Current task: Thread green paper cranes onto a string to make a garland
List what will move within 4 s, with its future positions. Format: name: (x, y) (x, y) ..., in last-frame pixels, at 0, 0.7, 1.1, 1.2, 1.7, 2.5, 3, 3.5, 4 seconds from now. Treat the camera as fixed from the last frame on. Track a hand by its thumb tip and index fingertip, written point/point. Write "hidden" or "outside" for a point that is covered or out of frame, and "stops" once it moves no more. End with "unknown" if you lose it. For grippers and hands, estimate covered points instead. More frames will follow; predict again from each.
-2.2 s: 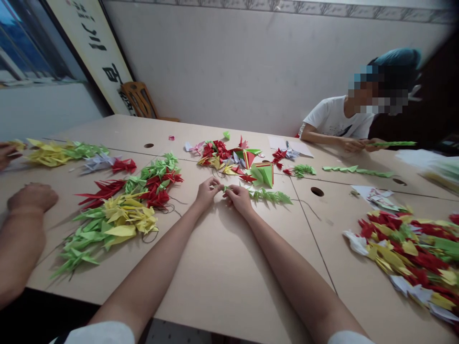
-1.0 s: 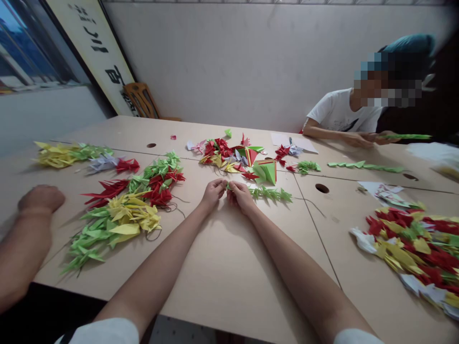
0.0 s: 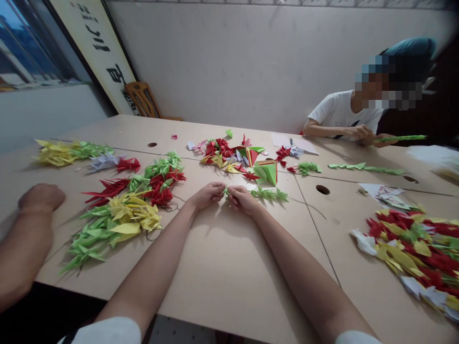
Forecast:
left hand: (227, 187)/(224, 193) (229, 180)/(225, 189) (230, 184)/(229, 191) (231, 183)/(228, 190) (229, 183)/(226, 190) (228, 182)/(225, 189) (228, 184)/(226, 190) (225, 179)/(221, 188) (226, 184)/(225, 182)
right hand: (227, 187)/(231, 198) (231, 181)/(231, 191) (232, 186)/(235, 194) (233, 184)/(235, 193) (233, 184)/(234, 193) (232, 183)/(234, 192) (232, 184)/(234, 194) (238, 185)/(235, 185) (238, 189)/(233, 187)

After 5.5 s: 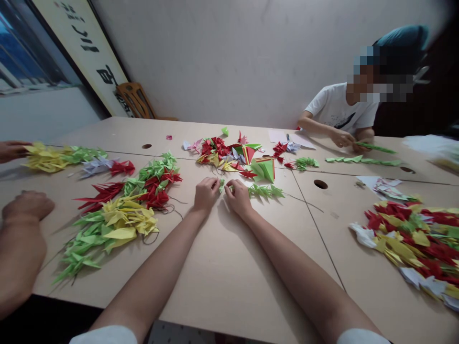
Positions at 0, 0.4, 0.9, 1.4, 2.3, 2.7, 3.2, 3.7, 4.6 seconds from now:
left hand: (220, 181)/(222, 184) (224, 183)/(224, 186) (228, 183)/(225, 187) (222, 180)/(221, 187) (221, 181)/(223, 180) (227, 182)/(225, 182) (226, 188)/(223, 184) (226, 186)/(225, 180) (227, 183)/(228, 181)
right hand: (226, 187)/(226, 190) (224, 184)/(226, 190) (231, 186)/(230, 189) (233, 186)/(232, 187) (231, 186)/(230, 188) (231, 185)/(230, 187) (231, 188)/(228, 190) (234, 185)/(233, 188) (232, 185)/(233, 182)

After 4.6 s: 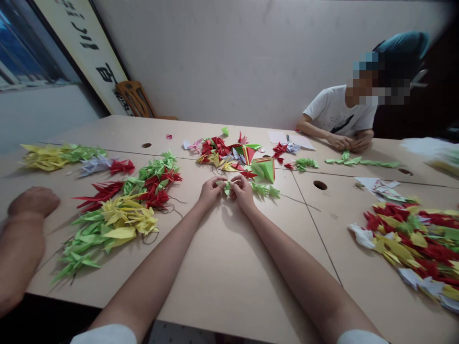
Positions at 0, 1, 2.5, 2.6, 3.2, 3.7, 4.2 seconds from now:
left hand: (228, 183)/(228, 181) (226, 182)/(220, 183) (228, 181)/(223, 188) (229, 181)/(223, 188) (227, 179)/(222, 185) (223, 191)/(218, 191) (227, 179)/(221, 185)
right hand: (232, 185)/(233, 182) (225, 185)/(227, 187) (227, 180)/(229, 190) (227, 180)/(229, 190) (227, 180)/(226, 187) (225, 188)/(227, 194) (228, 180)/(229, 187)

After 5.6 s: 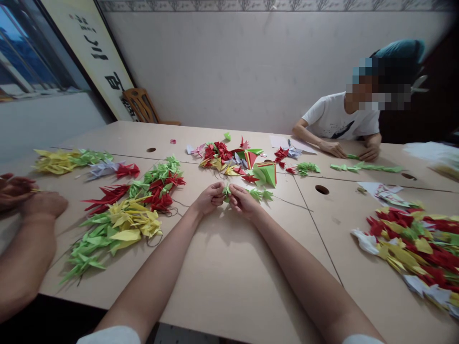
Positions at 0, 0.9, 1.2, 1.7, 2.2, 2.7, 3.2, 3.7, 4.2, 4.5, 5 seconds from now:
green paper crane garland on a string: (252, 194) (252, 194) (251, 194) (235, 194) (233, 193) (230, 194) (229, 189) stops
left hand: (225, 187)/(221, 191) (227, 185)/(221, 190) (227, 186)/(222, 191) (222, 183)/(219, 189) (213, 181)/(212, 179) (230, 197)/(231, 190) (222, 187)/(223, 187) (225, 185)/(222, 186) stops
right hand: (230, 186)/(232, 192) (229, 185)/(231, 191) (228, 187)/(230, 192) (240, 187)/(238, 186) (235, 194)/(230, 190) (238, 192)/(232, 186) (236, 192)/(232, 191) (235, 190)/(232, 188) (232, 193)/(228, 189) (238, 190)/(232, 186) (235, 189)/(232, 186)

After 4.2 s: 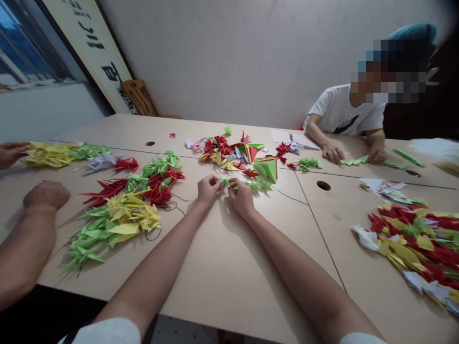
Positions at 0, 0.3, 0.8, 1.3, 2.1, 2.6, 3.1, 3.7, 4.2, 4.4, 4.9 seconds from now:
right hand: (231, 188)/(227, 184) (238, 185)/(232, 180) (235, 184)/(231, 181) (232, 185)/(231, 185) (227, 184)/(231, 191) (228, 185)/(231, 193) (228, 184)/(230, 192) (227, 183)/(229, 191) (229, 180)/(229, 189) (229, 180)/(228, 187) (228, 185)/(230, 191)

